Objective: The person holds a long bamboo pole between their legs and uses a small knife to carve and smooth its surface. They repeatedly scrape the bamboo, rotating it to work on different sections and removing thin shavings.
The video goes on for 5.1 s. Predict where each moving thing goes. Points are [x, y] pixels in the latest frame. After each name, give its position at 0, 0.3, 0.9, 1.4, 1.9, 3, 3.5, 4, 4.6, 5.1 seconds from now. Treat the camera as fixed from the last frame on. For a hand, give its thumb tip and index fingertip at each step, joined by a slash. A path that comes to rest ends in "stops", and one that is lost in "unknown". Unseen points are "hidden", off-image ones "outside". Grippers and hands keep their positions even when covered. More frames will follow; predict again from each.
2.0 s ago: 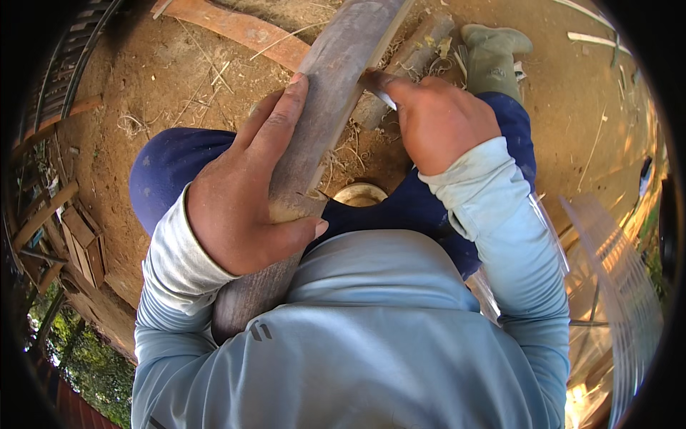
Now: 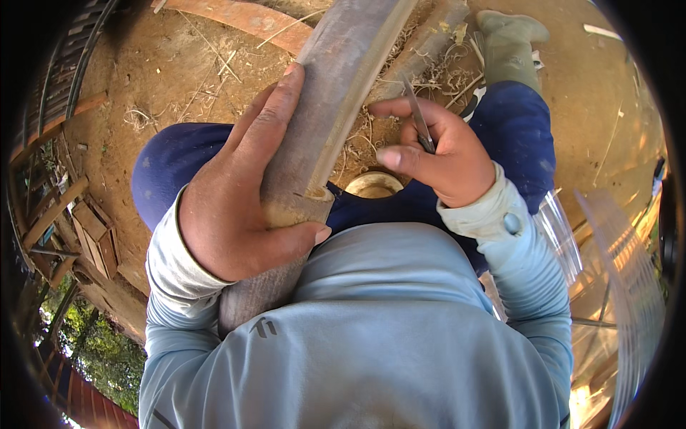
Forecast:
long bamboo pole: [332, 86] [333, 75] [348, 50] [359, 33] [360, 22] [346, 23] [352, 41] [365, 24] [356, 16] [367, 9]
small carving knife: [420, 123] [420, 127] [360, 160] [414, 44] [436, 50] [473, 40] [451, 26] [431, 7] [407, 8] [389, 9]
left hand: [315, 228]/[286, 75] [302, 225]/[275, 73] [298, 226]/[279, 73] [299, 236]/[273, 83] [295, 233]/[276, 85] [303, 181]/[271, 75] [350, 165]/[312, 72] [345, 164]/[290, 73] [307, 182]/[283, 60] [308, 182]/[274, 64]
right hand: [381, 152]/[371, 111] [384, 142]/[384, 106] [378, 162]/[335, 128] [426, 60]/[395, 10] [423, 79]/[419, 46] [462, 33]/[463, 17] [457, 46]/[445, 17] [441, 14]/[439, 14] [416, 15]/[414, 15] [409, 18]/[400, 18]

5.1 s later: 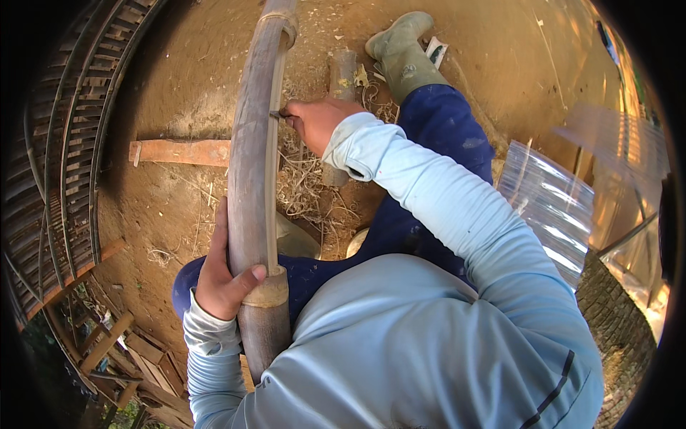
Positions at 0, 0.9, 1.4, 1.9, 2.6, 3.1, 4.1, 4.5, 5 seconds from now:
long bamboo pole: [253, 139] [256, 135] [258, 131] [258, 128] [260, 124] [259, 122] [259, 119] stops
small carving knife: [280, 114] [278, 119] [280, 105] [280, 112] [283, 83] [282, 105] [280, 100] stops
right hand: [294, 113]/[293, 113] [293, 121]/[290, 120] [291, 112]/[290, 112] [293, 116]/[290, 116] [293, 93]/[292, 95] [295, 111]/[294, 112] [290, 99]/[293, 101] stops

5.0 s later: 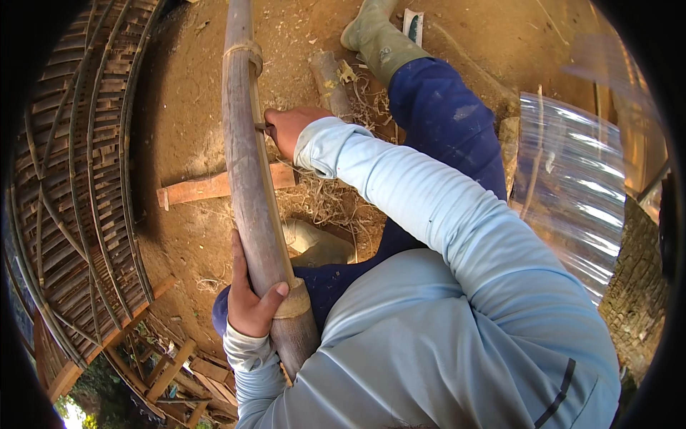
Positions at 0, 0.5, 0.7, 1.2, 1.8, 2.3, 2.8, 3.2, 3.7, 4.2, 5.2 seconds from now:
small carving knife: [265, 128] [263, 128] [264, 107] [263, 126] [263, 125] [264, 127] [266, 134] [263, 121] [267, 130] [263, 121] [261, 104]
right hand: [275, 127]/[277, 126] [273, 124]/[277, 122] [273, 108]/[277, 111] [269, 126]/[276, 127] [270, 126]/[274, 126] [267, 125]/[273, 126] [268, 129]/[274, 129] [266, 123]/[273, 123] [270, 128]/[276, 128] [269, 121]/[276, 122] [267, 102]/[271, 104]

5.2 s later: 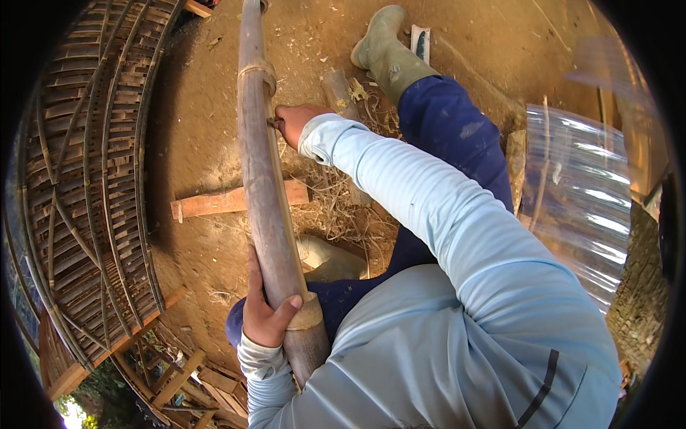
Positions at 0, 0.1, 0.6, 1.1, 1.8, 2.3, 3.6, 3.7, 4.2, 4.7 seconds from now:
small carving knife: [274, 122] [275, 126] [275, 122] [272, 110] [285, 103] [280, 92] [295, 86] [289, 85] [309, 84] [286, 102]
right hand: [281, 121]/[285, 123] [281, 122]/[285, 124] [278, 116]/[284, 117] [278, 107]/[281, 106] [287, 106]/[292, 109] [295, 92]/[292, 91] [283, 103]/[293, 97] [271, 103]/[283, 100] [296, 104]/[303, 104] [291, 109]/[294, 102]

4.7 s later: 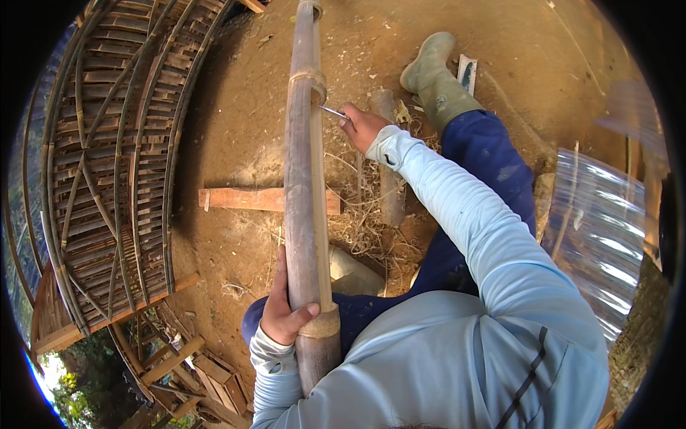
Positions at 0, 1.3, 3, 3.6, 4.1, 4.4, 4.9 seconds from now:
small carving knife: [337, 114] [328, 167] [327, 161] [329, 152] [326, 136] [326, 125] [327, 127]
right hand: [341, 122]/[344, 115] [332, 168]/[340, 166] [328, 158]/[337, 156] [329, 151]/[336, 151] [328, 141]/[336, 140] [327, 127]/[335, 129] [327, 123]/[336, 123]

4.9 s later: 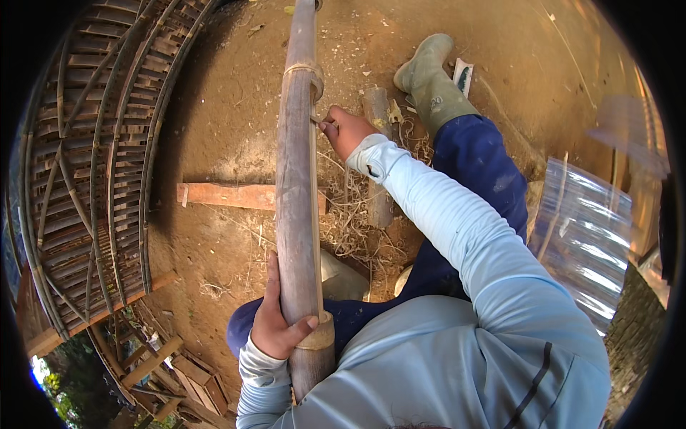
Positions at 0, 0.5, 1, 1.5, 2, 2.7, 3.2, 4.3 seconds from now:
small carving knife: [319, 123] [322, 102] [319, 130] [315, 123] [317, 145] [317, 145] [319, 112] [320, 112]
right hand: [320, 120]/[328, 120] [324, 106]/[330, 106] [324, 130]/[332, 130] [319, 123]/[326, 124] [318, 144]/[326, 143] [316, 143]/[325, 144] [317, 118]/[325, 120] [319, 113]/[327, 111]

